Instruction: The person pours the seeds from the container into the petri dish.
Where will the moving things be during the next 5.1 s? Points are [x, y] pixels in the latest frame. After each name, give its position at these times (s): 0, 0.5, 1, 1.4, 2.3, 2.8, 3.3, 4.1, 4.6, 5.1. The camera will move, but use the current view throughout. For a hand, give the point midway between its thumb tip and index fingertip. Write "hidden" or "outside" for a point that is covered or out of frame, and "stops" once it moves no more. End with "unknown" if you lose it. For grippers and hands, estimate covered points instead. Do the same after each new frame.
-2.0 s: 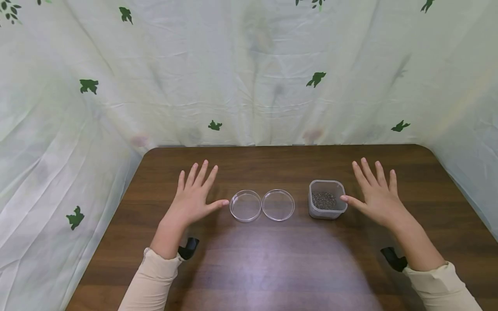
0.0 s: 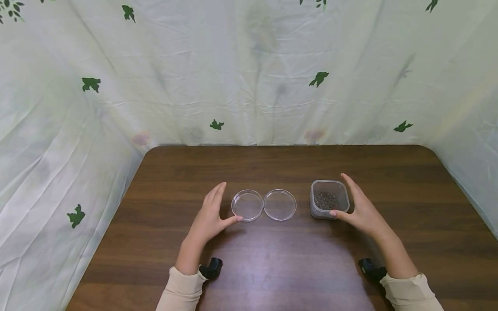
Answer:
clear square plastic seed container: [330, 200] [330, 200] [330, 200] [329, 200] [328, 199] [324, 193] [308, 186] [281, 184] [270, 187] [266, 188]
left hand: [227, 200] [230, 204] [233, 206] stops
right hand: [328, 192] [327, 194] [328, 196] [329, 196] [328, 196] [323, 190] [307, 184] [277, 182] [266, 185] [260, 187]

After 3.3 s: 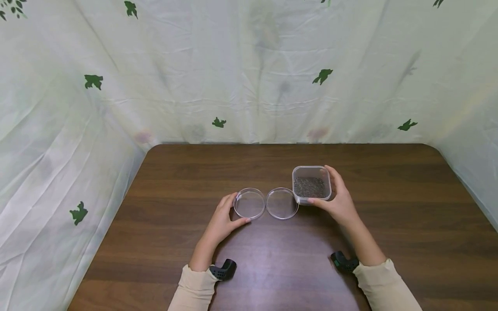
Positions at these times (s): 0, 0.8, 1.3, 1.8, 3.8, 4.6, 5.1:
clear square plastic seed container: [311, 185] [283, 183] [273, 185] [268, 186] [262, 183] stops
right hand: [310, 183] [280, 181] [268, 184] [262, 186] [250, 187] stops

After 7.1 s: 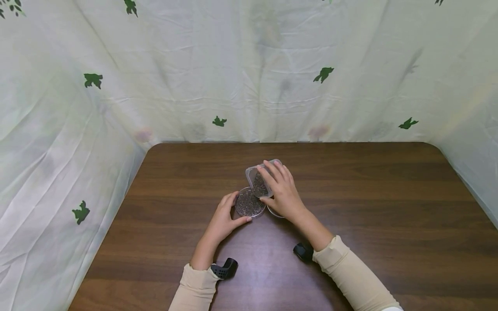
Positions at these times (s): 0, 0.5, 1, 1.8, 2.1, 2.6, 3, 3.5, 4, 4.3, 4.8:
clear square plastic seed container: [265, 179] [266, 179] [271, 177] [280, 176] [286, 175] [296, 175] [305, 176] [319, 177] [330, 178] [334, 180] [337, 181]
right hand: [252, 184] [259, 179] [265, 177] [277, 175] [285, 173] [295, 173] [305, 174] [318, 176] [328, 177] [333, 178] [336, 179]

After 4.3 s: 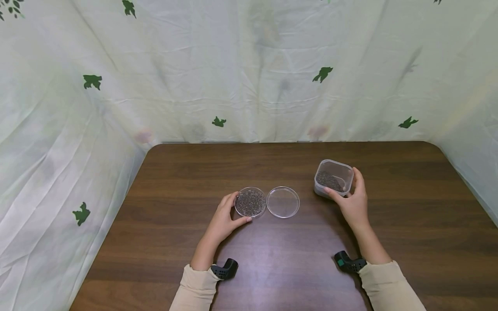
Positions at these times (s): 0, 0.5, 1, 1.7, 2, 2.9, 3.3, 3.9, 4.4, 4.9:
right hand: [333, 178] [335, 179] [336, 180] [339, 179] [332, 181] [298, 194] [289, 199] [287, 202] [283, 203] [283, 202]

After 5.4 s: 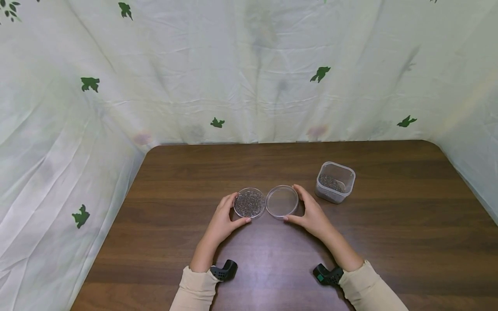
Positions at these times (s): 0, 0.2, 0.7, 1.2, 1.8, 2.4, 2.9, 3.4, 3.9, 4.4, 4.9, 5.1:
clear round petri dish lid: [282, 201] [281, 201] [280, 200] [278, 200] [273, 199] [270, 198] [268, 196] [266, 196] [263, 196] [257, 196] [254, 197] [252, 197]
right hand: [281, 201] [281, 200] [279, 199] [275, 197] [268, 195] [262, 195] [259, 194] [258, 193] [255, 194] [251, 196] stops

